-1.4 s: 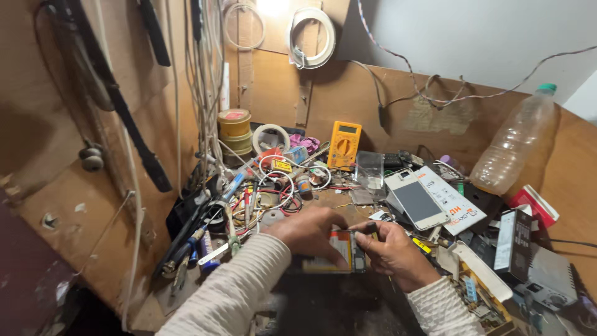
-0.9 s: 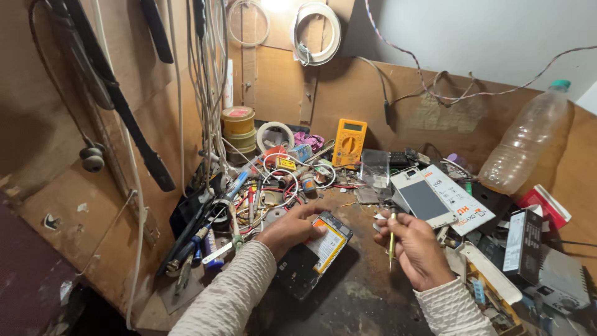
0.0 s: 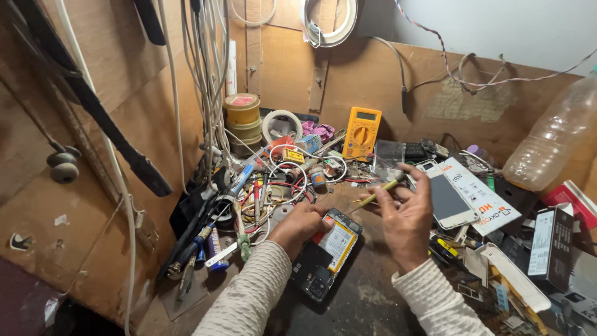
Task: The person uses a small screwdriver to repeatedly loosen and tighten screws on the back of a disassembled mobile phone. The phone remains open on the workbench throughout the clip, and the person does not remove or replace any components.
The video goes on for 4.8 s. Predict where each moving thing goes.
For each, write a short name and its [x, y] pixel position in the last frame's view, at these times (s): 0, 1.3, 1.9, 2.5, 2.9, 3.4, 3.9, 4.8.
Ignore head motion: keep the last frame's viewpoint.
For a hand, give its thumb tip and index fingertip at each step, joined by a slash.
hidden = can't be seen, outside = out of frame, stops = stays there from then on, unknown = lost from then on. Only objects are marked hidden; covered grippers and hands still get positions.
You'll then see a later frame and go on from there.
small yellow screwdriver: [376, 194] [353, 191] [352, 191] [354, 193] [356, 192] [353, 192] stops
right hand: [378, 188]/[396, 166] [338, 201]/[363, 164] [340, 203]/[363, 166] [345, 185]/[359, 158] [351, 182]/[362, 159] [354, 186]/[365, 157] [345, 182]/[358, 156] [347, 186]/[361, 152]

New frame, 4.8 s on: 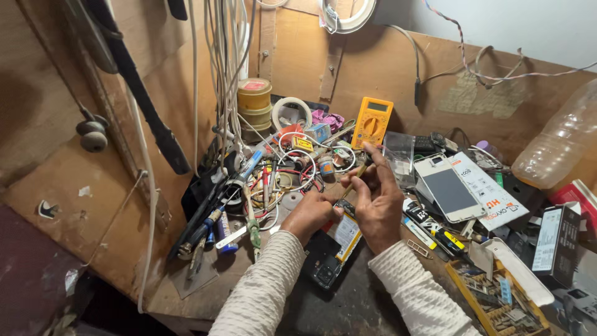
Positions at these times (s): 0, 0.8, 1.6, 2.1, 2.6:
small yellow screwdriver: [354, 181] [366, 180] [350, 197] [361, 181] [385, 204]
right hand: [351, 178]/[367, 144] [357, 183]/[359, 169] [345, 202]/[348, 196] [359, 188]/[364, 184] [376, 212]/[381, 208]

